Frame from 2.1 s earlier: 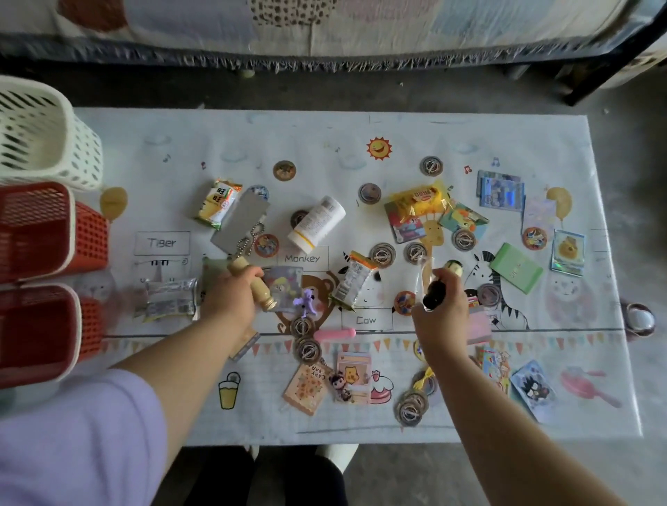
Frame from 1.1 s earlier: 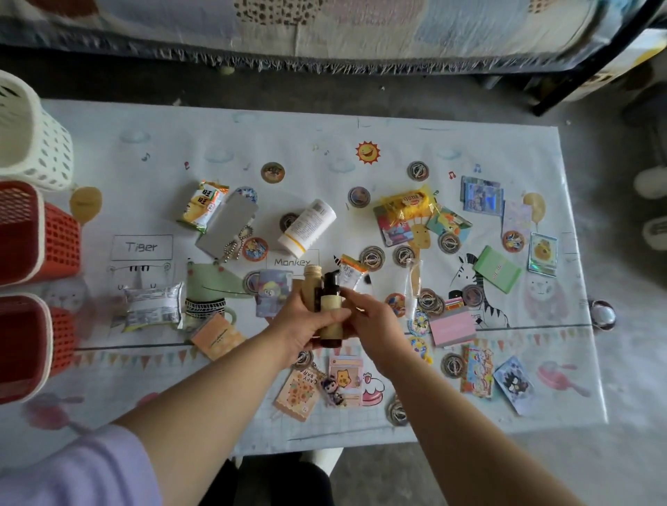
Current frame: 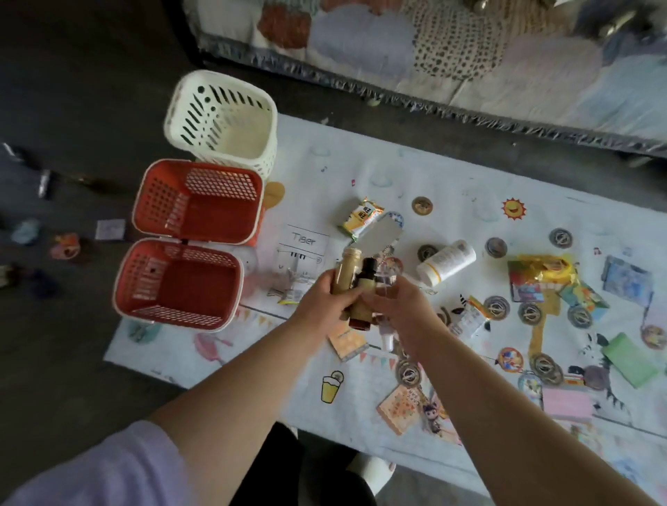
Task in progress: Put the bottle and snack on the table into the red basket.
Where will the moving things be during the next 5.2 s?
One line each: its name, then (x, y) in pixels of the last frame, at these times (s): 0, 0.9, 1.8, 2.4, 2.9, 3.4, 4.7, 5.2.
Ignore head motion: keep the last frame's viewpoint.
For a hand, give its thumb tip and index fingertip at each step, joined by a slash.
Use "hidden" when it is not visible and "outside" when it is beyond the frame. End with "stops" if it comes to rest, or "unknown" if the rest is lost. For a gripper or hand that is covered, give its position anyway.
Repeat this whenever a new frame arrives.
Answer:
small gold bottle: (346, 271) (196, 276) (200, 276) (191, 269) (181, 270) (180, 280) stops
dark pump bottle with cream label: (364, 295) (210, 289) (212, 291) (205, 288) (198, 278) (197, 287) stops
slim clear bottle: (387, 297) (203, 293) (215, 278) stops
white bottle: (446, 263) (446, 263) (446, 263) (446, 263) (446, 263) (446, 263) (422, 252) (225, 255)
silver snack packet: (298, 289) (298, 289) (298, 289) (298, 289) (298, 289) (298, 289) (329, 284) (296, 339)
left hand: (369, 288)/(356, 275) (180, 266)/(181, 273) (189, 285)/(199, 269) (189, 283)/(197, 267) (190, 280)/(197, 271) (240, 294)/(253, 285) (344, 290)/(327, 273) (289, 313)/(280, 303)
right hand: (358, 298)/(369, 291) (182, 280)/(199, 275) (216, 277)/(219, 277) (215, 287)/(224, 284) (208, 275)/(216, 264) (276, 322)/(282, 319) (398, 269)/(406, 245) (216, 293)/(206, 250)

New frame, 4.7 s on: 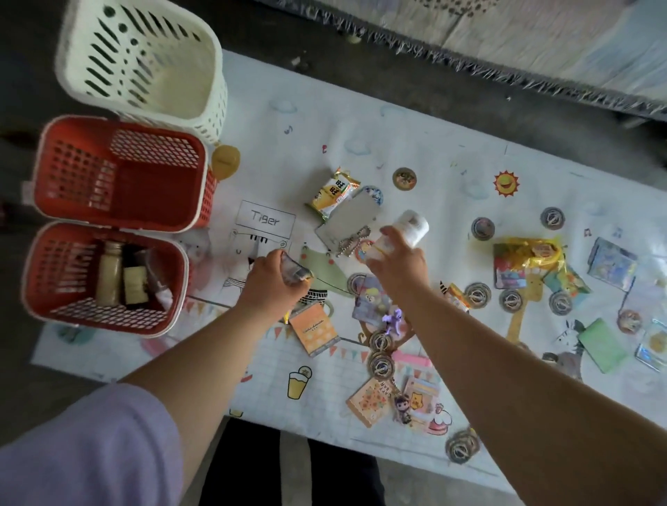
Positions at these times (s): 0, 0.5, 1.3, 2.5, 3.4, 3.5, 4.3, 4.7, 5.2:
white bottle: (399, 237) (159, 256) (152, 282) stops
silver snack packet: (292, 273) (254, 341) (189, 306) (199, 169) (186, 186) stops
yellow and white snack packet: (333, 193) (333, 193) (333, 193) (333, 193) (342, 189) (343, 190) (460, 246) (453, 247) (416, 223)
silver snack packet with orange ends: (454, 297) (454, 297) (454, 297) (454, 297) (447, 301) (447, 299) (471, 254) (462, 252) (424, 227)
golden yellow snack bag: (532, 254) (532, 254) (532, 254) (532, 254) (532, 254) (532, 254) (532, 254) (530, 252) (449, 229)
left hand: (308, 283)/(290, 260) (243, 315)/(233, 299) (194, 295)/(195, 283) (194, 173)/(188, 153) (346, 210)/(346, 174) (341, 208)/(348, 180) (504, 250)/(480, 242) (481, 249)/(471, 235) (448, 211)/(430, 203)
right hand: (372, 257)/(382, 228) (135, 309)/(116, 252) (145, 223)/(148, 230) (234, 211)/(221, 190) (431, 309)/(471, 297) (434, 311)/(469, 295) (487, 260)/(478, 247) (542, 282)/(534, 233) (461, 209)/(450, 217)

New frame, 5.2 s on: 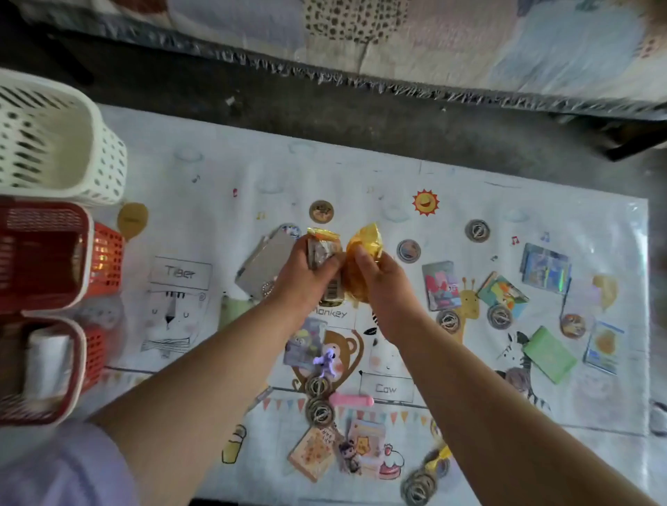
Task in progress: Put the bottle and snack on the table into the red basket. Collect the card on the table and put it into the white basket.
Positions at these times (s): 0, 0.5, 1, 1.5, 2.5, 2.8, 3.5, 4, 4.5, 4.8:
yellow and white snack packet: (319, 263) (69, 231) outside (21, 248) (21, 262) stops
silver snack packet with orange ends: (327, 266) (72, 239) outside (28, 253) (37, 262) stops
golden yellow snack bag: (362, 261) (134, 230) (27, 248) outside (63, 261) stops
long silver-grey card: (266, 263) (266, 263) (266, 263) (266, 263) (266, 263) (266, 263) (280, 252) (281, 259) (244, 247) (233, 252)
left hand: (345, 248)/(332, 239) (85, 217)/(88, 198) outside/(2, 220) (2, 245)/(9, 232) (96, 248)/(107, 230) (218, 284)/(219, 264) (296, 290)/(284, 278) (280, 280)/(252, 261) (232, 249)/(228, 261) (224, 253)/(221, 248)
right hand: (356, 245)/(350, 254) (108, 227)/(117, 222) (20, 244)/(27, 245) outside (185, 280)/(173, 267) (280, 321)/(276, 296) (312, 308)/(308, 287) (338, 284)/(334, 264) (336, 283)/(341, 267) (330, 282)/(339, 266)

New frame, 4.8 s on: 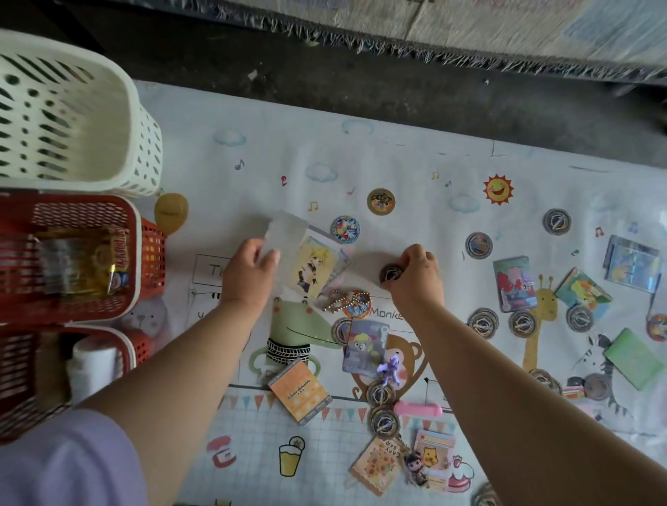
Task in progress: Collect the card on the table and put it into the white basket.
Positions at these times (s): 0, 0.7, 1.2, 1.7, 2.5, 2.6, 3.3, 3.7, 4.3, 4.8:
long silver-grey card: (282, 248) (337, 269) (283, 274) (252, 385) (309, 421) (309, 429) (344, 461) (355, 489) (383, 464) (454, 482)
yellow cartoon character cards: (316, 266) (327, 249) (296, 255) (229, 372) (328, 423) (330, 428) (367, 457) (379, 487) (406, 458) (481, 482)
peach floral card: (378, 463) (378, 463) (378, 463) (378, 463) (378, 463) (376, 458) (380, 449) (380, 462) hidden hidden
pink Winnie the Pooh card: (432, 458) (432, 458) (432, 458) (432, 458) (432, 458) (432, 458) (432, 458) (435, 459) (424, 447) (477, 491)
left hand: (274, 250)/(268, 244) (327, 279)/(304, 250) (300, 274)/(284, 263) (267, 375)/(257, 372) (325, 435)/(311, 409) (329, 441)/(311, 417) (361, 458)/(348, 441) (373, 485)/(358, 459) (398, 455)/(393, 446) (472, 475)/(467, 464)
right hand: (390, 280)/(400, 263) (377, 286)/(365, 253) (384, 302)/(381, 279) (332, 390)/(325, 373) (363, 479)/(353, 459) (389, 495)/(379, 472) (381, 488)/(385, 470) (440, 492)/(433, 464) (448, 456)/(457, 439) (490, 476)/(474, 484)

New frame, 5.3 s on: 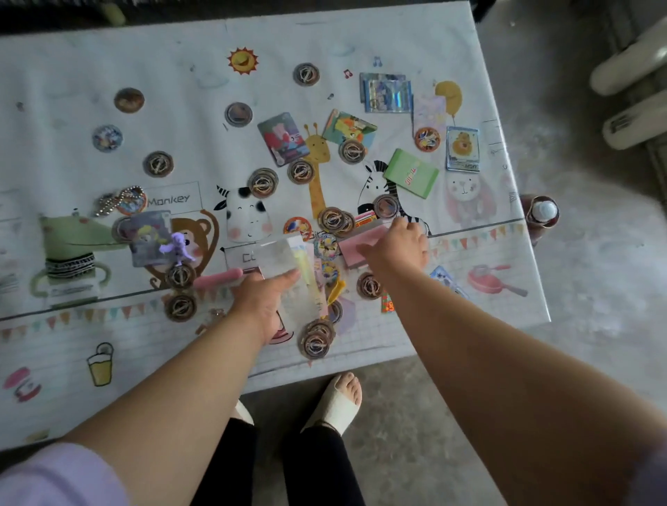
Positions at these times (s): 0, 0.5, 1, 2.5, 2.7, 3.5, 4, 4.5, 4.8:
long silver-grey card: (288, 280) (299, 271) (329, 264) (345, 286) (353, 288) (313, 279) (318, 256) (336, 193) (326, 172)
pink card with grey border: (363, 246) (358, 248) (366, 242) (396, 274) (365, 299) hidden hidden hidden hidden
blue penguin card: (446, 281) (446, 281) (446, 281) (446, 281) (446, 281) (437, 283) (409, 271) (352, 190) hidden
colourful cartoon card with red border: (388, 300) (388, 300) (388, 300) (388, 300) (388, 300) (388, 300) (405, 281) hidden hidden
left hand: (302, 271)/(292, 264) (311, 259)/(303, 252) (335, 245)/(336, 237) (331, 267)/(337, 268) (334, 271)/(345, 271) (323, 269)/(318, 263) (324, 248)/(317, 241) (344, 190)/(337, 171) (336, 162)/(330, 142)
right hand: (364, 242)/(397, 224) (372, 238)/(385, 226) (378, 245)/(382, 231) (410, 278)/(399, 277) (395, 284)/(381, 287) (415, 282)/(428, 292) (404, 277)/(412, 275) (343, 179)/(341, 199) (414, 175)/(416, 158)

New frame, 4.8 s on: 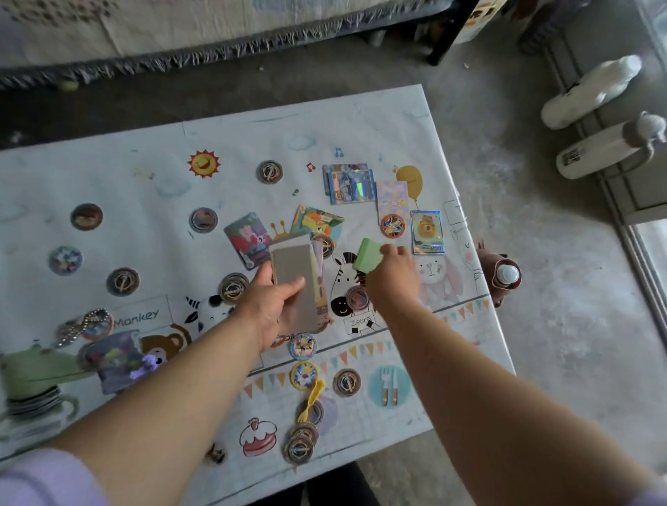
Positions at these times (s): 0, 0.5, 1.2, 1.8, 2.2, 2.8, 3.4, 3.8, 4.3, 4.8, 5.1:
long silver-grey card: (295, 288) (309, 279) (334, 237) (323, 190) (319, 193) (282, 217) (271, 253) (234, 280) (219, 275) (200, 297) (178, 310)
green card: (373, 258) (367, 251) (356, 229) (345, 187) (339, 184) (301, 200) hidden hidden hidden hidden hidden
blue card with yellow bear: (427, 232) (427, 232) (425, 231) (406, 176) (381, 168) (334, 175) (287, 201) (280, 213) hidden hidden hidden
pale lilac card: (393, 200) (393, 200) (393, 200) (384, 199) (380, 205) (352, 204) (310, 232) (287, 247) (255, 279) (237, 295) (218, 306)
blue holographic cards: (349, 184) (349, 184) (349, 184) (349, 184) (349, 184) (329, 190) (279, 189) (275, 200) hidden hidden hidden
green and orange cartoon card: (317, 224) (317, 224) (317, 224) (317, 224) (317, 224) (317, 224) (317, 224) (317, 224) (300, 220) (284, 205) (242, 244)
left hand: (304, 279)/(297, 255) (317, 270)/(307, 249) (337, 230)/(330, 215) (324, 186)/(316, 174) (320, 188)/(311, 177) (281, 206)/(268, 205) (269, 250)/(256, 236) (232, 278)/(225, 266) (223, 266)/(214, 259) (201, 287)/(193, 277) (178, 300)/(166, 295)
right hand: (382, 272)/(383, 250) (376, 253)/(370, 250) (426, 237)/(431, 237) (401, 186)/(399, 186) (368, 184)/(374, 182) (341, 189)/(342, 157) (285, 211)/(289, 211) (281, 219)/(284, 221) (291, 215)/(294, 210) (280, 195)/(285, 188) (241, 236)/(258, 231)

